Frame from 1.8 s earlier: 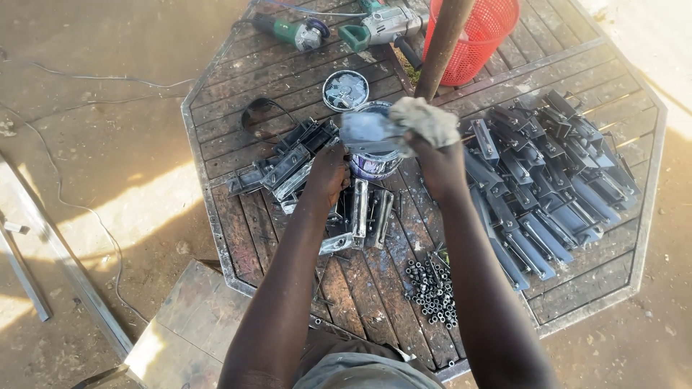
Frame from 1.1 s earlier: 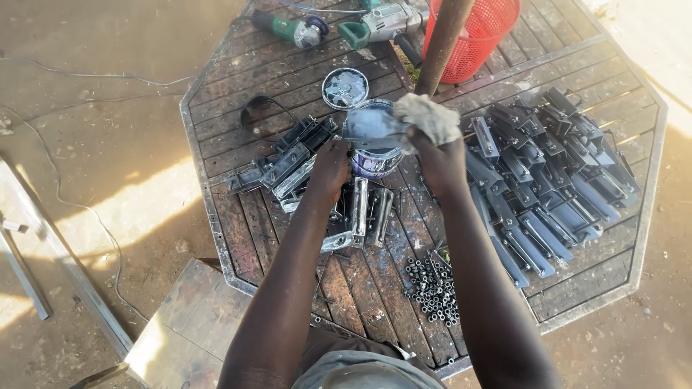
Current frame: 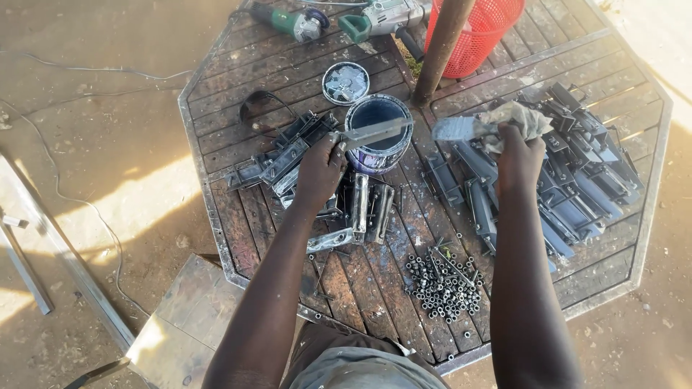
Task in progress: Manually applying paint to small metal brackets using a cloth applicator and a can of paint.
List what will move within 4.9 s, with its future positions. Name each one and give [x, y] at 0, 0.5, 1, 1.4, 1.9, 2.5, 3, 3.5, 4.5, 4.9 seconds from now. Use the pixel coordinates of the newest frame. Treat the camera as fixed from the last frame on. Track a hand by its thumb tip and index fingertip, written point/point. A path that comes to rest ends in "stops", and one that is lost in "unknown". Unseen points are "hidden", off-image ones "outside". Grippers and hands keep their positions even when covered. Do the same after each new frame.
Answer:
paintbrush with rag-wrapped handle: [489, 126] [434, 132] [426, 131] [471, 145] [478, 154] [420, 140] [466, 144] [395, 138] [433, 128] [488, 128]
grey metal angle bracket: [375, 133] [387, 152] [388, 155] [377, 145] [362, 144] [372, 145] [363, 140] [369, 135] [372, 130] [372, 145]
left hand: [338, 144]/[345, 145] [343, 148]/[352, 138] [345, 151]/[353, 151] [334, 144]/[344, 141] [316, 142]/[324, 139] [343, 160]/[348, 156] [330, 159]/[337, 156] [340, 152]/[350, 152] [340, 151]/[344, 143] [332, 147]/[342, 143]
right hand: [502, 131]/[501, 129] [449, 127]/[450, 124] [447, 120]/[447, 119] [485, 141]/[489, 143] [491, 155]/[492, 156] [430, 139]/[433, 134] [470, 151]/[473, 140] [408, 148]/[420, 143] [438, 144]/[445, 124] [510, 126]/[509, 127]

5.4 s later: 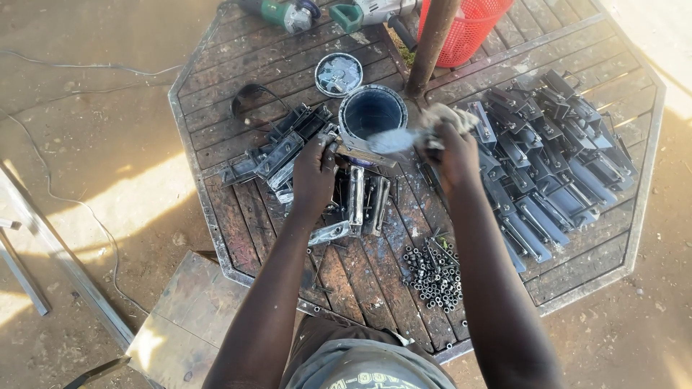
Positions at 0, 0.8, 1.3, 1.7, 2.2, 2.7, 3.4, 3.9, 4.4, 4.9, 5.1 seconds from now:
paintbrush with rag-wrapped handle: [422, 133] [369, 189] [375, 195] stops
grey metal angle bracket: [363, 155] [338, 150] [322, 144] [333, 177] [365, 203] [364, 177] [341, 157] [353, 153] [355, 153] [324, 152] [322, 155]
metal plate with two long bolts: [449, 256] [449, 256] [449, 256] [449, 256] [443, 250] [449, 231] [394, 160] [400, 158] [400, 160] [405, 234] [394, 240]
left hand: [329, 144]/[340, 141] [300, 161]/[308, 162] [297, 178]/[299, 178] [305, 203]/[309, 206] [333, 219]/[336, 221] [337, 211]/[342, 214] [351, 201]/[349, 204] [360, 202]/[356, 205] [358, 202]/[355, 206] [336, 197]/[334, 202] [331, 200]/[329, 203]
right hand: [436, 121]/[439, 126] [379, 190]/[383, 196] [371, 251]/[371, 249] [356, 297]/[355, 294] [429, 261]/[432, 260] [444, 240]/[446, 235] [409, 173]/[397, 178] [416, 169]/[402, 174] [416, 168]/[401, 175] [416, 220]/[414, 231] [404, 242]/[413, 235]

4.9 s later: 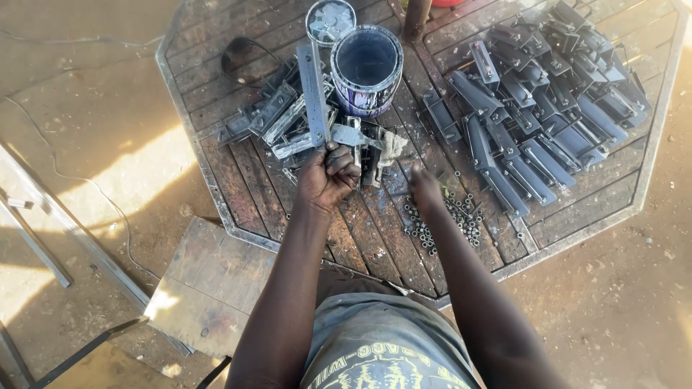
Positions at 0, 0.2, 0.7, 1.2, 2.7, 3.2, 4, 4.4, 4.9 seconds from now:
paintbrush with rag-wrapped handle: [370, 142] [370, 142] [363, 135] [367, 91] outside [399, 46] stops
grey metal angle bracket: [314, 94] [313, 100] [299, 96] [299, 88] [340, 69] [320, 72] [323, 75] [348, 86] [341, 83]
metal plate with two long bolts: [404, 182] [394, 191] [394, 191] [394, 191] [394, 191] [394, 191] [394, 191] [395, 191] [425, 100]
left hand: [330, 143]/[328, 147] [325, 148]/[323, 151] [312, 141]/[310, 145] [320, 134]/[316, 139] [339, 122]/[336, 128] [329, 122]/[326, 127] [334, 122]/[331, 128] [351, 134]/[347, 138] [349, 132]/[345, 135]
right hand: [414, 166]/[413, 179] [404, 192]/[413, 185] [379, 146]/[386, 129] [393, 114]/[393, 100] [447, 23]/[445, 15] [415, 56]/[410, 57] [418, 154]/[417, 154] [401, 201]/[402, 192] [425, 118]/[422, 118]

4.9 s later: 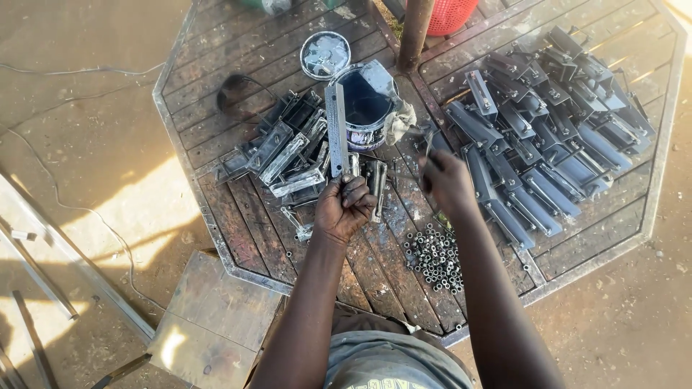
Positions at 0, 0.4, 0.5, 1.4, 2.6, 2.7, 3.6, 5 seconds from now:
grey metal angle bracket: [337, 130] [340, 127] [340, 128] [348, 128] [352, 116] [352, 111] [355, 107] [361, 108]
metal plate with two long bolts: [423, 148] [395, 126] [391, 126] [395, 130] [397, 133] [398, 135] [404, 127] [406, 130]
left hand: [347, 177]/[343, 181] [349, 176]/[344, 182] [350, 177]/[346, 181] [352, 177]/[351, 182] [355, 171]/[352, 177] [354, 166]/[351, 172] [353, 164]/[350, 172] [358, 166]/[357, 176]
right hand: [424, 165]/[421, 163] [398, 137]/[391, 139] [394, 139]/[387, 140] [399, 138]/[393, 138] [417, 112]/[397, 143] [418, 113]/[400, 148] [429, 106]/[409, 141] [430, 93]/[407, 110]

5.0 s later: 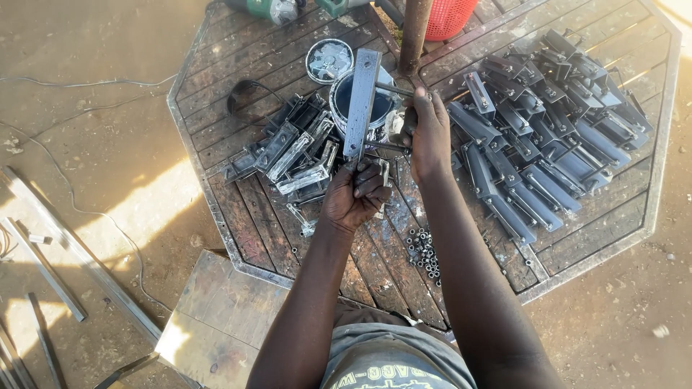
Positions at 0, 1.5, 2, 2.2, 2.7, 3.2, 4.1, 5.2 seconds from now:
grey metal angle bracket: [361, 105] [370, 100] [371, 103] [385, 104] [382, 100] [372, 114] [358, 145] [358, 145]
metal plate with two long bolts: [402, 120] [406, 120] [404, 122] [411, 126] [406, 125] [385, 134] [363, 160] hidden
left hand: [360, 160]/[358, 169] [362, 158]/[360, 169] [361, 158]/[358, 172] [366, 157]/[365, 170] [357, 142]/[359, 157] [351, 160]/[351, 169] [344, 146]/[348, 156] [352, 147]/[357, 169]
right hand: [424, 86]/[403, 104] [452, 85]/[430, 71] [438, 101]/[411, 87] [437, 110]/[418, 93] [439, 97]/[410, 89] [437, 108]/[378, 103] [373, 159]/[380, 149] [355, 164]/[361, 167]

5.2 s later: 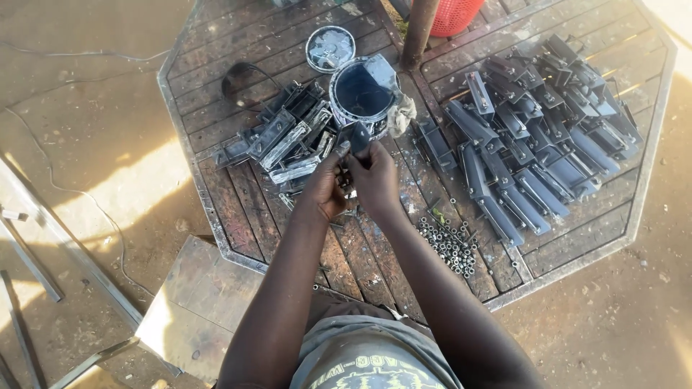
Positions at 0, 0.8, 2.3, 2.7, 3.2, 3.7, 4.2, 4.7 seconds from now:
paintbrush with rag-wrapped handle: [394, 93] [386, 65] [422, 203] [418, 253] [400, 277] [404, 282] [434, 332] [344, 281]
grey metal angle bracket: [355, 140] [318, 131] [340, 182] [333, 214] [353, 238] [356, 244] [344, 234] [328, 218]
metal plate with two long bolts: hidden [312, 113] [335, 165] [333, 199] [354, 220] [355, 227] [339, 223] [333, 206]
open paint can: [363, 97] [362, 94] [389, 198] [384, 230] [371, 252] stops
left hand: [349, 142]/[352, 164] [322, 131]/[285, 134] [345, 188]/[308, 182] [338, 223]/[303, 210] [357, 242]/[320, 221] [361, 250]/[327, 226] [333, 242]/[316, 231] [326, 225]/[322, 222]
right hand: [351, 159]/[357, 163] [397, 88]/[407, 88] [423, 201]/[435, 213] [416, 235]/[429, 240] [397, 253]/[411, 249] [400, 261]/[415, 260] [452, 254]/[445, 268] [363, 254]/[373, 236]

